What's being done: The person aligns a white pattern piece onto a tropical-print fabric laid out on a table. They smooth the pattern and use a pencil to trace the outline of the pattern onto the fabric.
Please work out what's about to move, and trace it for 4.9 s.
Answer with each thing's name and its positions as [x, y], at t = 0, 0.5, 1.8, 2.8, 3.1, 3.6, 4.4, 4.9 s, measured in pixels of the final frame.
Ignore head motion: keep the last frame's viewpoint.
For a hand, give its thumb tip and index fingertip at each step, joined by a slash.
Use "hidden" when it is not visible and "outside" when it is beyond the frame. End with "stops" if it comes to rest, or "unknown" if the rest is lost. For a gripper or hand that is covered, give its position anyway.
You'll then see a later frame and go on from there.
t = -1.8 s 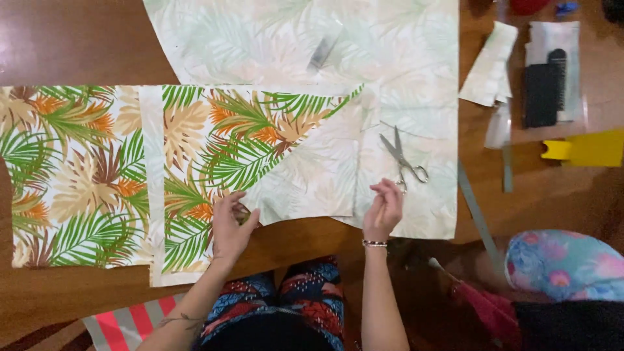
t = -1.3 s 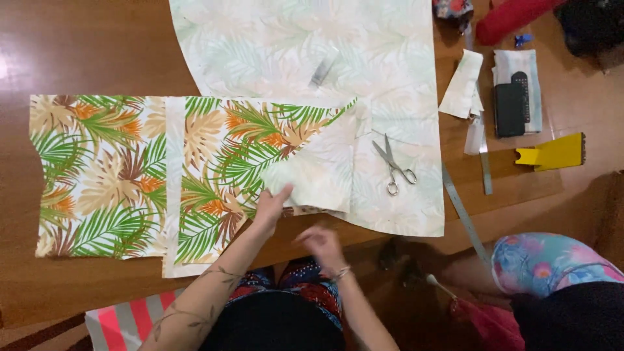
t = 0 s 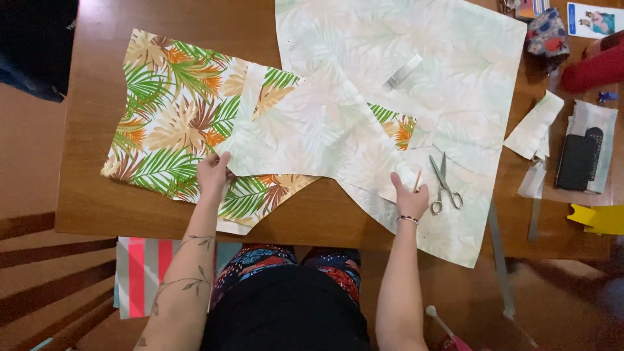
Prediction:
pale triangular fabric pattern piece: [322, 132] [323, 140] [321, 137] [321, 137] [322, 137] [320, 132] [306, 139] [381, 153]
orange pencil: [417, 181] [428, 191] [422, 192] [423, 192] [422, 190] [332, 154] [387, 165] [414, 170]
left hand: [226, 153]/[225, 157] [223, 160]/[223, 166] [224, 161]/[224, 163] [224, 159]/[223, 162] [223, 160]/[222, 162] [239, 163]/[228, 158] [275, 176]/[269, 165] [329, 171]/[315, 141]
right hand: [389, 176]/[410, 188] [408, 189]/[414, 200] [403, 190]/[413, 204] [403, 189]/[412, 203] [403, 189]/[422, 196] [310, 155]/[350, 138] [326, 140]/[324, 137] [402, 175]/[406, 175]

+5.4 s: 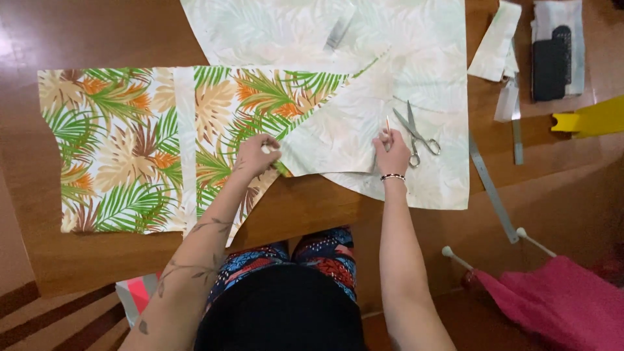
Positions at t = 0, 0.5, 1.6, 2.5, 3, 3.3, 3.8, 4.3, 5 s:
pale triangular fabric pattern piece: [341, 132] [343, 132] [340, 130] [344, 117] stops
orange pencil: [388, 130] [355, 164] [359, 165] [360, 164] hidden hidden hidden hidden [393, 129]
left hand: [282, 155]/[279, 148] [282, 152]/[274, 136] [274, 149]/[278, 148] [338, 161]/[339, 159] [355, 159]/[365, 142] [357, 158]/[363, 131] [358, 156]/[365, 128] [358, 156]/[367, 130] [355, 147]/[358, 122]
right hand: [374, 142]/[383, 133] [339, 169]/[362, 152] [340, 168]/[368, 151] [345, 170]/[370, 152] [379, 162]/[370, 155] [377, 123]/[367, 120] [382, 123]/[369, 129] [395, 152]/[379, 151] [382, 115]/[384, 116]

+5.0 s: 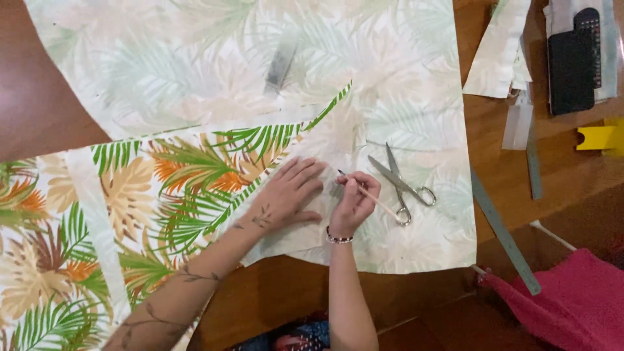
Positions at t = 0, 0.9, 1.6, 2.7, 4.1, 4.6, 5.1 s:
orange pencil: [371, 197] [359, 182] [357, 182] [337, 179] [314, 187] [312, 191] [303, 196]
left hand: [325, 220]/[325, 185] [301, 208]/[334, 136] [315, 181]/[332, 135] [300, 144]/[331, 135] [308, 146]/[329, 137] [266, 205]/[291, 163] [247, 222]/[287, 160]
right hand: [354, 178]/[357, 178] [350, 162]/[353, 165] [349, 161]/[351, 164] [324, 158]/[324, 163] [299, 172]/[299, 173] [291, 173]/[294, 176] [282, 178]/[284, 181]

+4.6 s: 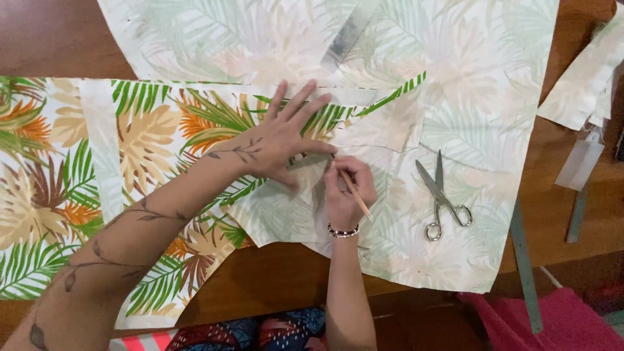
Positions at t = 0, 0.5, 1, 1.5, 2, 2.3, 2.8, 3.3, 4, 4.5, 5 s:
orange pencil: [352, 187] [342, 191] [332, 190] [325, 199] [315, 206] [313, 208] [313, 212] [306, 219] [304, 240] [308, 247] [424, 231]
left hand: [294, 189]/[336, 150] [270, 202]/[331, 145] [266, 198]/[332, 144] [269, 197]/[335, 145] [267, 200]/[334, 145] [273, 204]/[332, 141] [270, 205]/[294, 175] [242, 224]/[292, 176] [241, 223]/[291, 174] [241, 222]/[292, 174] [244, 220]/[272, 203]
right hand: [334, 162]/[337, 166] [322, 166]/[325, 169] [315, 171]/[316, 175] [301, 183]/[301, 184] [291, 195]/[292, 197] [290, 201]/[289, 202] [289, 198]/[291, 202] [280, 210]/[284, 214] [277, 238]/[280, 241] [278, 245]/[280, 247] [402, 226]/[422, 220]

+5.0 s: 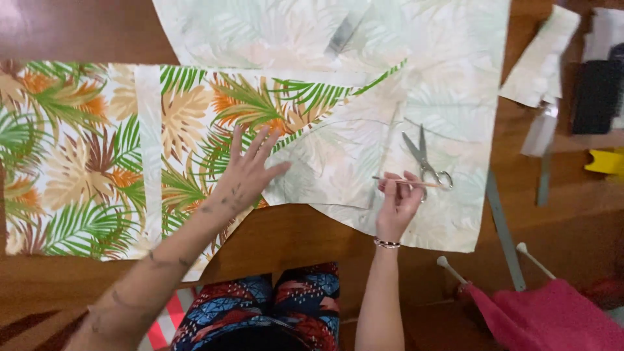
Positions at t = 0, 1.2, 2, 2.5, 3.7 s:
orange pencil: [409, 182] [458, 154] [466, 148] stops
left hand: [261, 184]/[286, 166] [317, 254]/[315, 241] [331, 213]/[335, 207] [327, 214]/[332, 207] [369, 109]/[363, 90]
right hand: [392, 180]/[407, 175] [447, 166]/[454, 163] [356, 202]/[367, 168] [355, 202]/[367, 167] [384, 128]/[382, 120]

